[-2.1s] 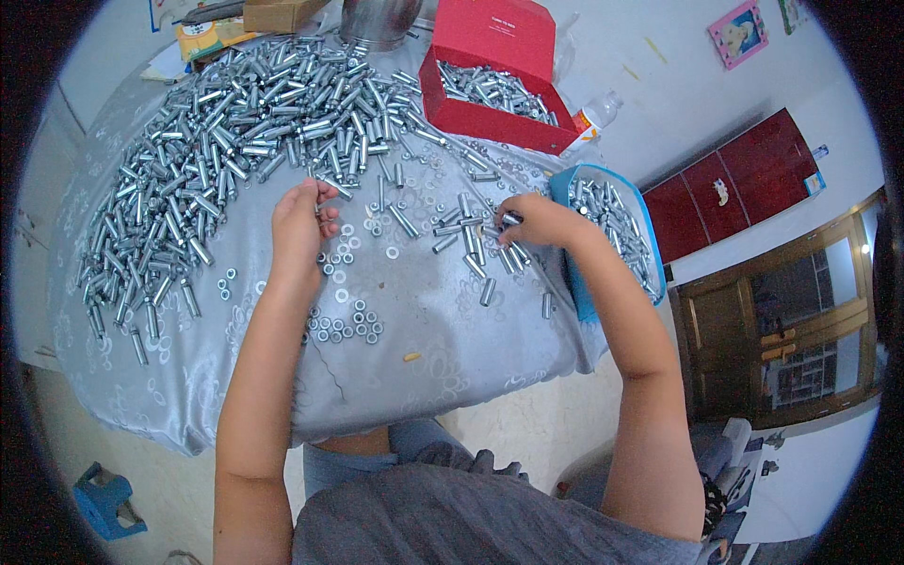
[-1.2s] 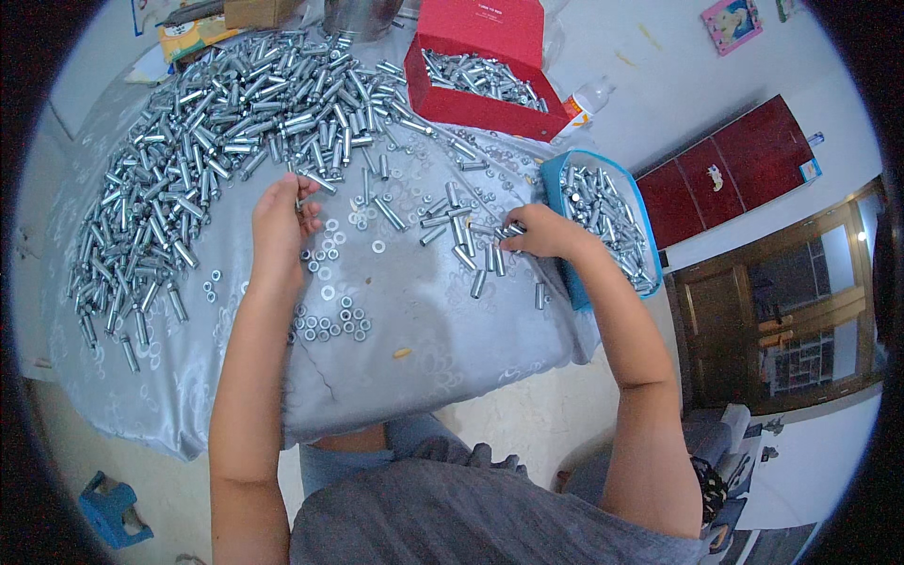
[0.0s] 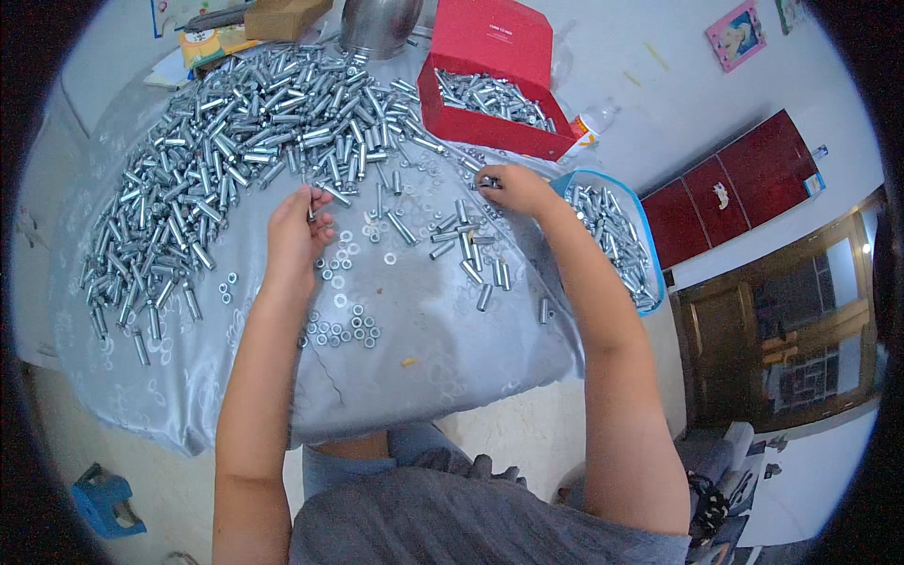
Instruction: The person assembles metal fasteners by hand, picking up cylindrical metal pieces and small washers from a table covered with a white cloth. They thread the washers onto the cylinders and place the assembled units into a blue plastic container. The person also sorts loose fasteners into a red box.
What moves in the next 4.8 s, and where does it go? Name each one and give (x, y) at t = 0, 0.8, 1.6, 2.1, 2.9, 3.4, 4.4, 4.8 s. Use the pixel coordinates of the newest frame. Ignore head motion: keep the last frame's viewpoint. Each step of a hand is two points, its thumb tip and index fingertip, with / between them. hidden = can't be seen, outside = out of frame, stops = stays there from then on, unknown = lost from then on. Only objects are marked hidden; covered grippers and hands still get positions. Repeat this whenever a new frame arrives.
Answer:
handful of silver sleeve anchors: (487, 182) (473, 164) (440, 193) hidden hidden hidden hidden hidden
silver sleeve anchor with nut: hidden hidden hidden hidden hidden (416, 159) (398, 180) hidden
left hand: (305, 188)/(321, 195) (303, 189)/(319, 194) (296, 186)/(315, 192) (292, 185)/(308, 190) (294, 185)/(311, 191) (289, 185)/(306, 189) (294, 184)/(310, 189) (287, 182)/(303, 187)
right hand: (484, 195)/(481, 182) (477, 175)/(479, 161) (436, 160)/(423, 173) (391, 157)/(411, 134) (437, 220)/(442, 211) (398, 205)/(397, 197) (405, 186)/(411, 182) (347, 118)/(354, 110)

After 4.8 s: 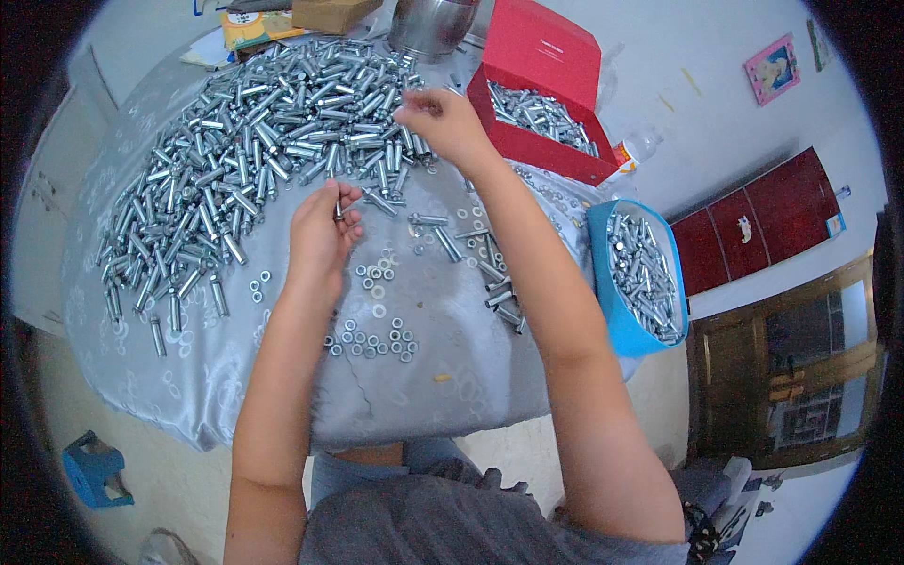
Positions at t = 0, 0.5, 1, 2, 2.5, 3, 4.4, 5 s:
thin threaded steel bolt: (339, 208) (341, 207) (327, 205) (315, 202) (319, 202) (318, 203) (323, 203) (327, 202)
silver sleeve anchor with nut: (380, 203) (380, 203) (370, 203) (422, 197) stops
left hand: (332, 182)/(348, 188) (330, 182)/(348, 190) (319, 181)/(336, 188) (307, 178)/(325, 183) (310, 177)/(329, 183) (310, 179)/(328, 184) (316, 180)/(332, 184) (319, 178)/(336, 185)
right hand: (399, 121)/(404, 113) (419, 193)/(424, 187) (376, 206)/(385, 175) (384, 118)/(407, 115) (391, 195)/(392, 171) (389, 196)/(385, 174) (416, 166)/(426, 160) (440, 185)/(446, 175)

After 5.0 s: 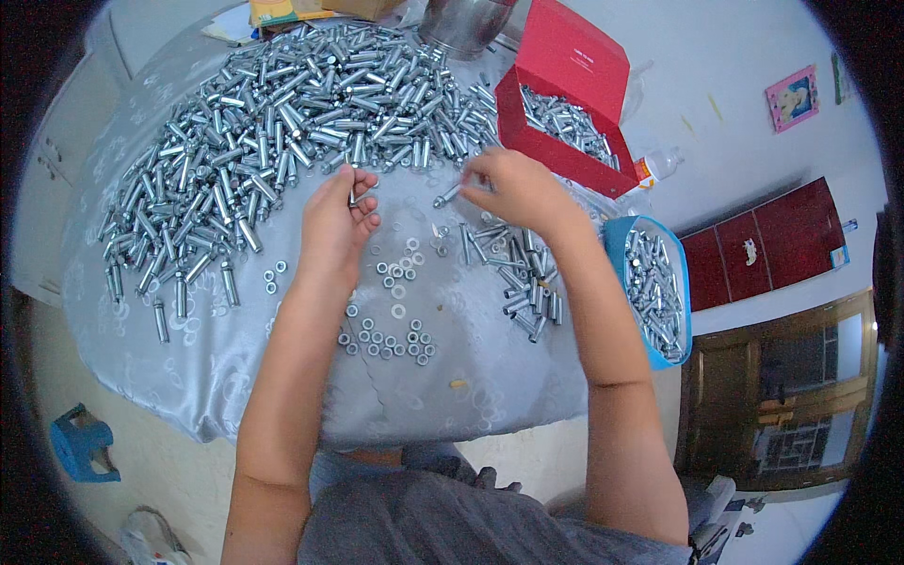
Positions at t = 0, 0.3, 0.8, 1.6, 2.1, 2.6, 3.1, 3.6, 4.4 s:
thin threaded steel bolt: (352, 194) (346, 194) (343, 194) (351, 196) (440, 247) (525, 255) (531, 248) (545, 244) (535, 244)
left hand: (346, 168)/(363, 177) (340, 168)/(357, 175) (335, 169)/(353, 175) (344, 169)/(362, 177) (452, 254)/(448, 237) (426, 137)/(432, 136) (406, 133)/(409, 135) (472, 212)/(474, 196) (452, 182)/(432, 179)
right hand: (469, 187)/(475, 177) (399, 150)/(403, 144) (385, 155)/(388, 143) (469, 140)/(471, 126) (462, 234)/(450, 222) (536, 227)/(513, 226) (541, 222)/(520, 218) (559, 220)/(538, 214) (547, 221)/(525, 217)

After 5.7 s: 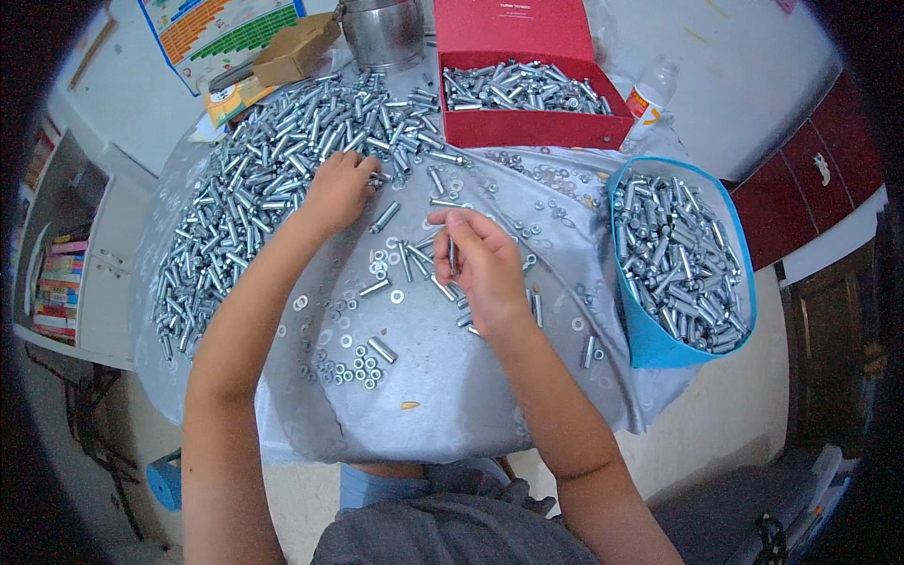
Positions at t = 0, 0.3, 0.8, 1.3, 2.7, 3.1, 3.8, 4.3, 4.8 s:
handful of silver sleeve anchors: hidden hidden hidden (318, 174) (267, 249) (267, 249) hidden hidden hidden
left hand: (368, 188)/(374, 167) (371, 205)/(366, 189) (313, 143)/(303, 111) (350, 185)/(343, 138) (260, 227)/(265, 224) (260, 223)/(265, 226) (254, 205)/(249, 209) (262, 195)/(252, 202) (309, 178)/(309, 129)

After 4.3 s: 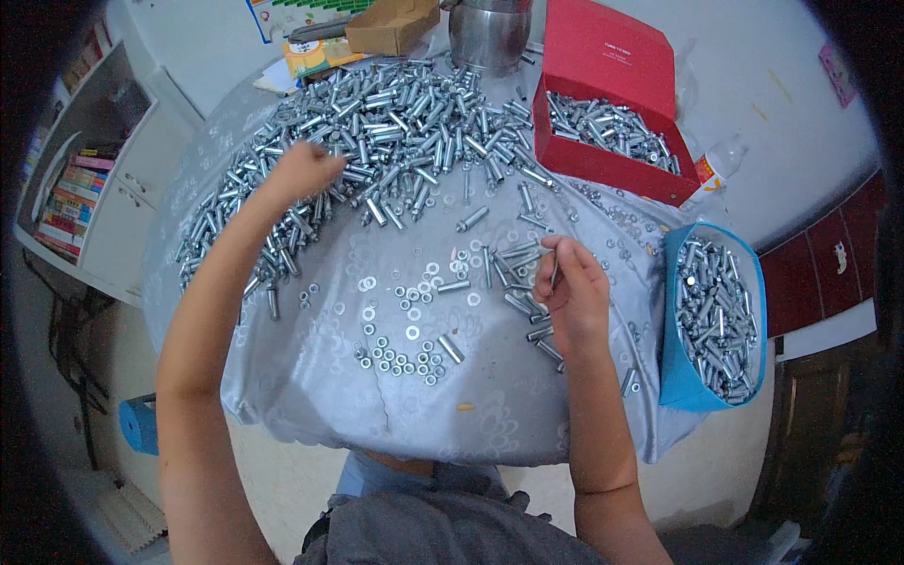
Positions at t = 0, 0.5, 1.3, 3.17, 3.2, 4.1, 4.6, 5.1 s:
left hand: (343, 163)/(326, 167) (390, 158)/(402, 109) (325, 119)/(308, 116) (342, 112)/(341, 105) (352, 113)/(352, 105) (388, 143)/(386, 132) (405, 120)/(390, 116) (417, 126)/(402, 133)

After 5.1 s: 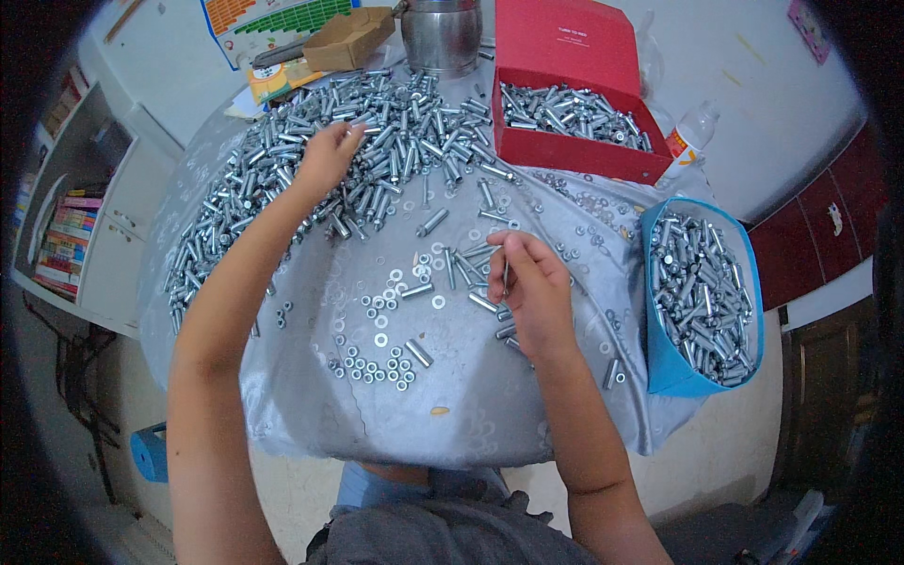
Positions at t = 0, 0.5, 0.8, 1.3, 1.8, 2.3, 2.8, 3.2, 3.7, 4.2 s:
thin threaded steel bolt: (506, 273) (504, 271) (508, 270) (505, 271) (510, 273) (509, 275) (494, 289) stops
hollow silver metal sleeve: (362, 130) (442, 237) stops
left hand: (372, 137)/(360, 145) (347, 155)/(357, 144) (342, 148)/(344, 126) (283, 136)/(267, 126) (351, 134)/(316, 104) (309, 118)/(309, 112) (437, 123)/(428, 98) (388, 129)/(377, 115) (394, 113)/(393, 91) (456, 147)/(447, 122)
right hand: (514, 239)/(490, 240) (507, 239)/(484, 241) (514, 240)/(491, 241) (512, 239)/(490, 241) (515, 239)/(493, 240) (512, 244)/(492, 248) (496, 256)/(476, 261) unknown

